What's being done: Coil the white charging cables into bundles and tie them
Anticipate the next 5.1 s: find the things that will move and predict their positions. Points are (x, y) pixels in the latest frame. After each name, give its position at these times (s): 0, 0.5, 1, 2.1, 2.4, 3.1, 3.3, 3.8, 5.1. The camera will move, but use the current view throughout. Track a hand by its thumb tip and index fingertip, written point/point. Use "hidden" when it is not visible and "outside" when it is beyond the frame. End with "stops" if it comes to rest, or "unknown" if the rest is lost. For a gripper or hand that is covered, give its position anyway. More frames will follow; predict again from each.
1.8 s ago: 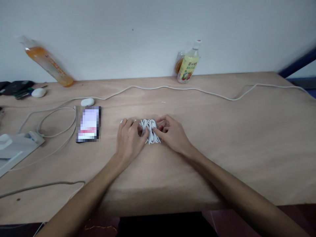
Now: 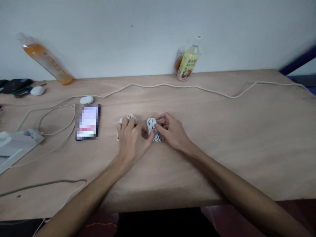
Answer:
coiled white charging cable: (156, 130) (156, 130) (156, 130) (155, 128) (154, 128) (154, 120) (153, 119) (155, 127) (157, 130)
coiled white charging cable: (150, 128) (143, 120) (122, 123) (122, 127) stops
left hand: (151, 129)/(146, 135) (143, 124)/(139, 129) (121, 123)/(120, 129) (156, 137)/(157, 140) (156, 133)/(153, 127) (155, 122)/(155, 119) (156, 119)/(162, 123) (158, 127)/(157, 130) (160, 129)/(160, 131)
right hand: (154, 126)/(155, 122) (155, 122)/(155, 123) (156, 122)/(156, 122) (160, 123)/(156, 121) (161, 123)/(156, 121) (152, 122)/(155, 117) (152, 123)/(158, 120) (156, 131)/(159, 130) (160, 128)/(163, 133)

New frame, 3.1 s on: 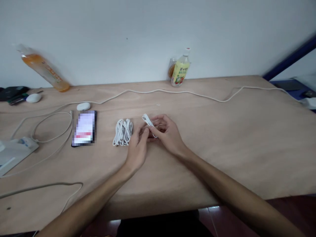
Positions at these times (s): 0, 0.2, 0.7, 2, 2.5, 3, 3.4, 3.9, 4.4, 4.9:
coiled white charging cable: (150, 125) (148, 124) (150, 131) (152, 135) (151, 134) (151, 135) (149, 133) (149, 132) (150, 135) (151, 135)
left hand: (151, 126)/(151, 124) (151, 124)/(157, 127) (153, 131)/(152, 134) (154, 134)/(155, 135) (153, 133)/(153, 134) (154, 133)/(153, 135) (154, 131)/(151, 136) (153, 131)/(148, 135) (155, 134)/(151, 136) (155, 135)/(151, 137)
right hand: (147, 127)/(150, 121) (148, 128)/(154, 125) (152, 135)/(155, 135) (154, 133)/(158, 138) (153, 133)/(156, 138) (153, 135)/(157, 138) (154, 134)/(155, 138) (153, 134)/(156, 138) (155, 135)/(154, 136) (158, 133)/(153, 138)

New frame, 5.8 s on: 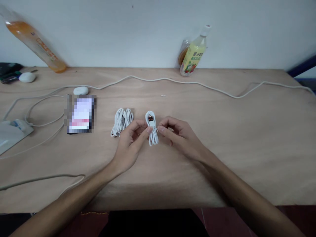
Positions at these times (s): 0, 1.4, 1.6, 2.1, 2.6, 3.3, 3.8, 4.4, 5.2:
coiled white charging cable: (152, 128) (151, 129) (152, 130) (154, 129) (156, 132) (156, 133) (154, 139) (140, 126) (144, 130)
thin white twist tie: (156, 128) (155, 128) (156, 128) (158, 130) (158, 136) (169, 131) (165, 120) (153, 134) (153, 134)
left hand: (157, 129)/(153, 130) (154, 125)/(154, 128) (157, 128)/(154, 130) (160, 130)/(157, 132) (159, 131)/(160, 134) (159, 135)/(166, 130) (168, 151)/(167, 148) (159, 132)/(141, 143) (151, 133)/(144, 144)
right hand: (156, 128)/(159, 136) (160, 129)/(155, 130) (161, 128)/(155, 131) (156, 130)/(158, 137) (157, 136)/(158, 139) (158, 134)/(155, 134) (163, 118)/(167, 122) (157, 134)/(157, 137) (151, 135)/(155, 139)

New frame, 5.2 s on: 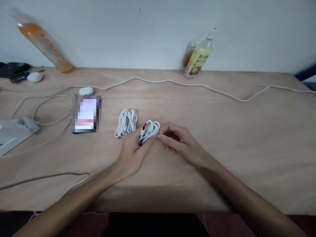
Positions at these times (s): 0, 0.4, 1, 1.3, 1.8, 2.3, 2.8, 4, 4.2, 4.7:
coiled white charging cable: (149, 132) (149, 133) (148, 131) (148, 130) (146, 129) (146, 128) (147, 129) (144, 126) (144, 126) (146, 130)
left hand: (155, 135)/(149, 145) (156, 135)/(153, 145) (159, 132)/(149, 145) (160, 132)/(151, 143) (162, 129)/(145, 144) (159, 129)/(146, 146) (158, 130)/(153, 143) (159, 129)/(144, 142) (158, 127)/(144, 140) (157, 132)/(152, 141)
right hand: (156, 136)/(160, 141) (158, 136)/(160, 142) (156, 136)/(161, 142) (157, 134)/(162, 142) (156, 137)/(159, 137) (161, 132)/(158, 135) (162, 132)/(159, 137) (162, 135)/(158, 137) (161, 137)/(158, 139) (161, 130)/(162, 135)

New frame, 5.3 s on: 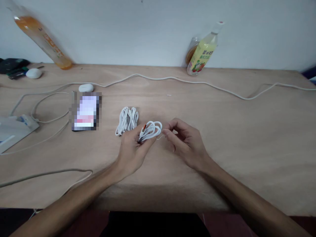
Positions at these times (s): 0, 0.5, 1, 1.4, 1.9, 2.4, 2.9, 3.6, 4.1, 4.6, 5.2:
coiled white charging cable: (150, 132) (152, 135) (148, 127) (148, 125) (149, 127) (149, 129) (150, 130) stops
left hand: (158, 133)/(152, 141) (154, 135)/(157, 139) (159, 129)/(151, 139) (164, 130)/(148, 140) (164, 131)/(150, 145) (161, 130)/(151, 141) (159, 132)/(150, 144) (162, 131)/(152, 143) (158, 134)/(158, 140) stops

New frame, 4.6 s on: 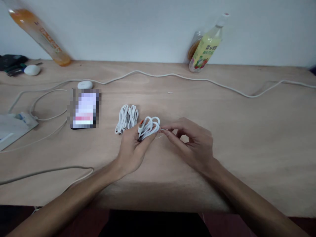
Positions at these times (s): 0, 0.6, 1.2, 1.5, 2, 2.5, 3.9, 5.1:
coiled white charging cable: (149, 128) (149, 130) (148, 129) (147, 127) (149, 130) (147, 127) (143, 123) (150, 129)
left hand: (158, 129)/(154, 139) (158, 131)/(153, 142) (157, 130)/(152, 141) (157, 129)/(156, 138) (156, 131)/(159, 136) (156, 129)/(158, 136) (162, 123)/(157, 135) (162, 131)/(156, 141)
right hand: (166, 130)/(159, 132) (167, 131)/(160, 134) (164, 130)/(161, 133) (164, 129)/(164, 132) (164, 129)/(164, 133) (164, 129)/(163, 131) (167, 123)/(165, 130) (165, 126)/(163, 130)

